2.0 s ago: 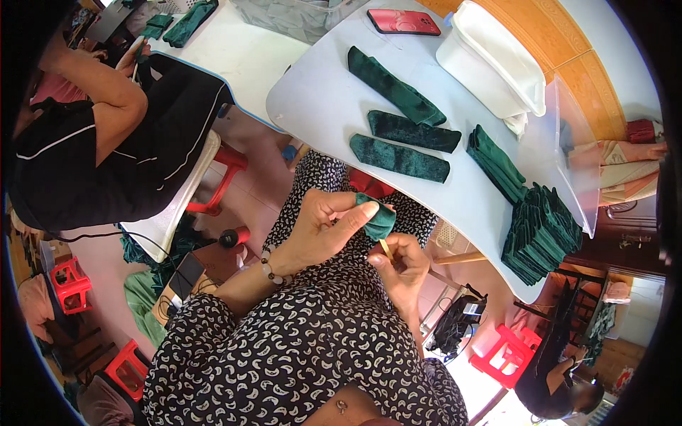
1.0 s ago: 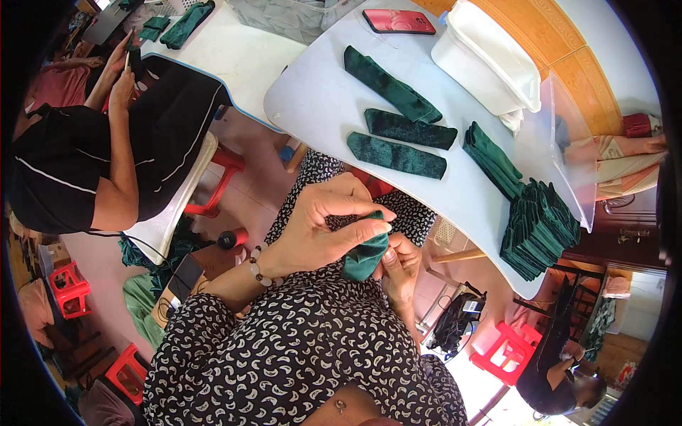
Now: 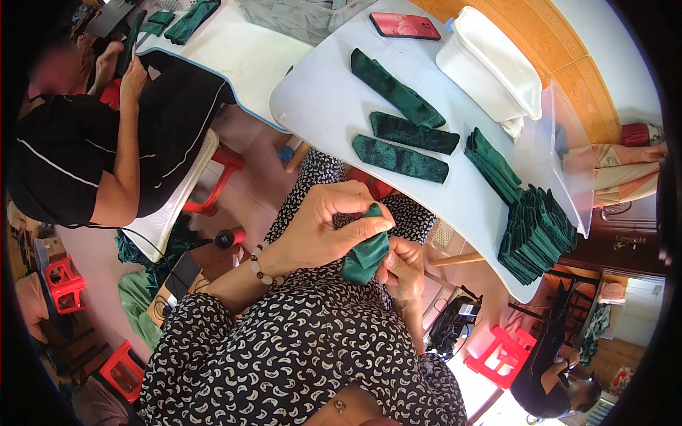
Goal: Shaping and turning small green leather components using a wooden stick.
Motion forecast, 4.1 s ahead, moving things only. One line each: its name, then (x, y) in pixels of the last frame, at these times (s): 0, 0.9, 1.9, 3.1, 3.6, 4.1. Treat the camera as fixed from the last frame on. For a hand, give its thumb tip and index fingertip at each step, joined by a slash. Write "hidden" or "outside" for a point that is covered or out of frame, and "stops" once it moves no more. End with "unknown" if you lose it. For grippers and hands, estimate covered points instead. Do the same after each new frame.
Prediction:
wooden stick: (435, 199) (469, 209) (424, 217) (431, 217) (464, 213) (465, 217)
green velvet strip: (367, 247) (396, 223) (417, 234) (423, 232) (424, 200) (447, 190)
left hand: (381, 226)/(384, 224) (383, 228)/(395, 216) (398, 238)/(412, 227) (403, 250)/(400, 239) (431, 195)/(435, 192) (442, 167)/(439, 167)
right hand: (387, 250)/(377, 256) (419, 249)/(422, 204) (426, 238)/(422, 228) (446, 225)/(445, 222) (439, 231)/(441, 208) (463, 237)/(469, 231)

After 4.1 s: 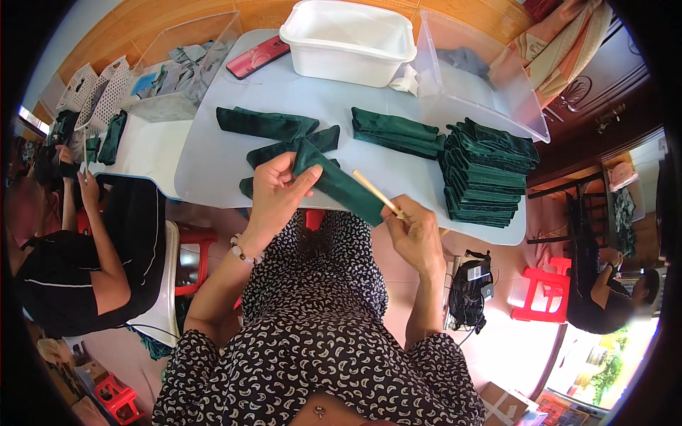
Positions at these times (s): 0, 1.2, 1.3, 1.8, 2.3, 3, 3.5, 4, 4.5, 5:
wooden stick: (382, 197) (395, 169) (415, 177) (441, 162) (442, 138) (440, 146) (438, 145) (443, 156) (440, 161) (437, 154)
green velvet strip: (341, 184) (378, 157) (376, 150) (389, 123) (395, 125) (402, 130) (400, 129) (403, 137) (408, 134) (405, 130)
left hand: (318, 169)/(317, 169) (362, 152)/(358, 146) (361, 140)/(358, 136) (358, 109)/(353, 109) (374, 111)/(359, 105) (384, 139)/(388, 125) (377, 146)/(388, 124) (378, 144)/(389, 122) (380, 139)/(390, 119) (386, 146)/(391, 112)
right hand: (390, 217)/(393, 208) (397, 190)/(409, 180) (394, 191)/(397, 176) (427, 145)/(421, 127) (432, 123)/(428, 121) (428, 134)/(419, 131) (428, 129)/(419, 123) (433, 137)/(421, 139) (430, 144)/(419, 145) (428, 140)/(420, 135)

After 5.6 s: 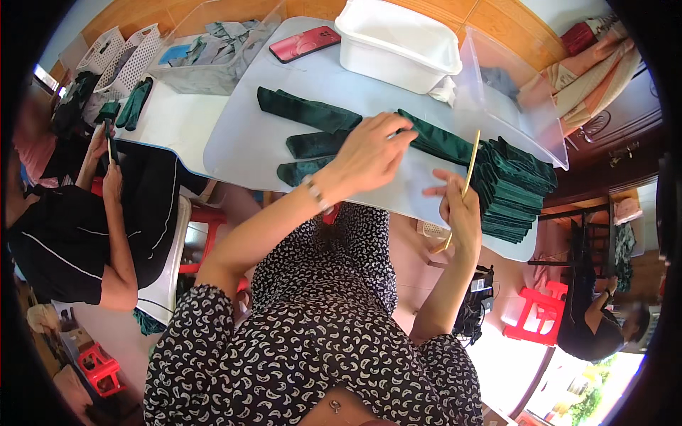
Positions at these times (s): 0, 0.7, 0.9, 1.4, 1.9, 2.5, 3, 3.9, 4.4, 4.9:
wooden stick: (467, 183) (410, 197) (415, 201) (414, 231) (403, 236) (409, 234) (416, 235) (407, 229) (414, 221) (408, 220)
green velvet strip: (302, 170) (338, 191) (346, 195) (348, 187) (346, 201) (339, 215) (336, 207) (336, 202) (344, 209) (346, 219)
left hand: (404, 152)/(414, 132) (323, 208)/(325, 196) (329, 206)/(348, 211) (337, 201)/(351, 180) (335, 213)/(361, 184) (327, 202)/(345, 197) (341, 211)/(347, 184) (332, 202)/(340, 205) (335, 204)/(348, 184) (352, 222)/(354, 202)
right hand: (451, 178)/(436, 177) (383, 207)/(374, 207) (389, 211)/(371, 207) (362, 240)/(365, 232) (374, 251)/(363, 255) (363, 253)/(370, 255) (372, 251)/(377, 234) (364, 246)/(365, 228) (374, 233)/(369, 245) (360, 231)/(369, 227)

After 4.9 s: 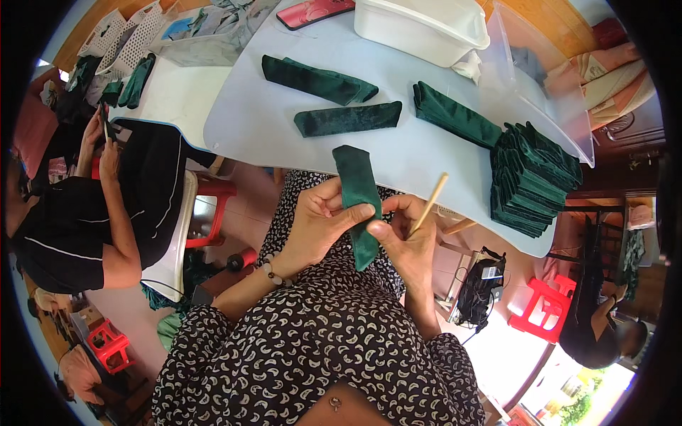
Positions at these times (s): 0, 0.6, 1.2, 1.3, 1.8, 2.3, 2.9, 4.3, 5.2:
wooden stick: (427, 208) (432, 205) (384, 212) (379, 217) (406, 210) (399, 193) (380, 215) hidden hidden
green velvet strip: (360, 204) (371, 203) (355, 180) (354, 178) (357, 181) (367, 193) (349, 178) (351, 224) (342, 223)
left hand: (366, 206)/(369, 183) (364, 214)/(368, 183) (349, 202)/(340, 159) (348, 201)/(339, 158) (354, 203)/(347, 161) (359, 210)/(358, 178) (345, 200)/(340, 169) (336, 220)/(338, 208) (329, 216)/(335, 200)
right hand: (374, 217)/(384, 212) (389, 206)/(387, 210) (401, 231)/(400, 222) (398, 237)/(398, 227) (400, 231)/(402, 222) (381, 210)/(388, 215) (397, 237)/(394, 240) (377, 238)/(378, 244) (371, 241)/(375, 243)

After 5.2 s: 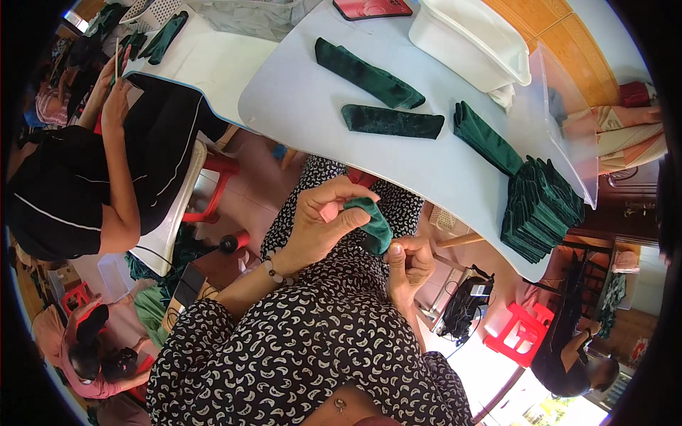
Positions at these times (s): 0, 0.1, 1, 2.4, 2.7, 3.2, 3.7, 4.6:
green velvet strip: (372, 223) (372, 227) (371, 237) (368, 234) (368, 247) (352, 247) (360, 261) (370, 235)
left hand: (368, 214)/(374, 199) (372, 219)/(378, 204) (369, 236)/(375, 220) (356, 226)/(360, 214) (357, 240)/(364, 228) (349, 227)/(353, 218) (368, 243)/(370, 240) (361, 223)/(366, 216)
right hand: (394, 244)/(396, 247) (392, 244)/(395, 247) (391, 248)/(393, 250) (392, 245)/(397, 240) (395, 248)/(388, 248) (376, 255)/(364, 264) (379, 254)/(365, 269) (388, 239)/(389, 236)

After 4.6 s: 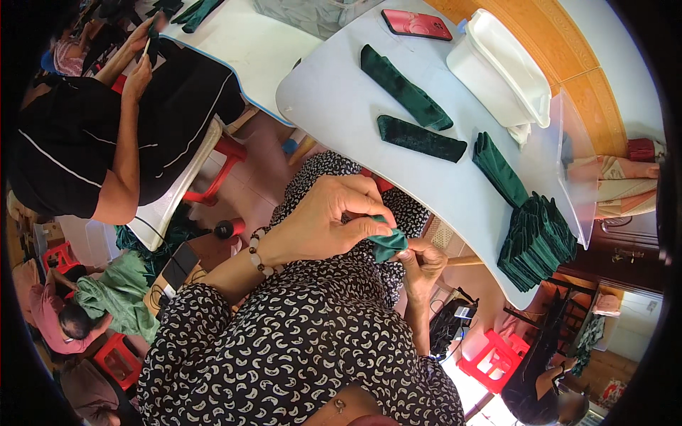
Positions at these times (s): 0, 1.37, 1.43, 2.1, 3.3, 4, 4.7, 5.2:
green velvet strip: (387, 241) (392, 210) (389, 208) (387, 193) (380, 223) (383, 222) (388, 227) (387, 213)
left hand: (387, 227)/(391, 221) (368, 188)/(366, 174) (370, 187)/(370, 175) (367, 167)/(372, 167) (363, 202)/(374, 189) (362, 199)/(374, 172) (354, 197)/(379, 195) (361, 196)/(362, 173)
right hand: (399, 248)/(399, 245) (403, 238)/(389, 229) (400, 235)/(387, 228) (408, 223)/(402, 196) (379, 241)/(372, 236) (380, 237)/(372, 234) (385, 247)/(378, 238) (386, 238)/(374, 236)

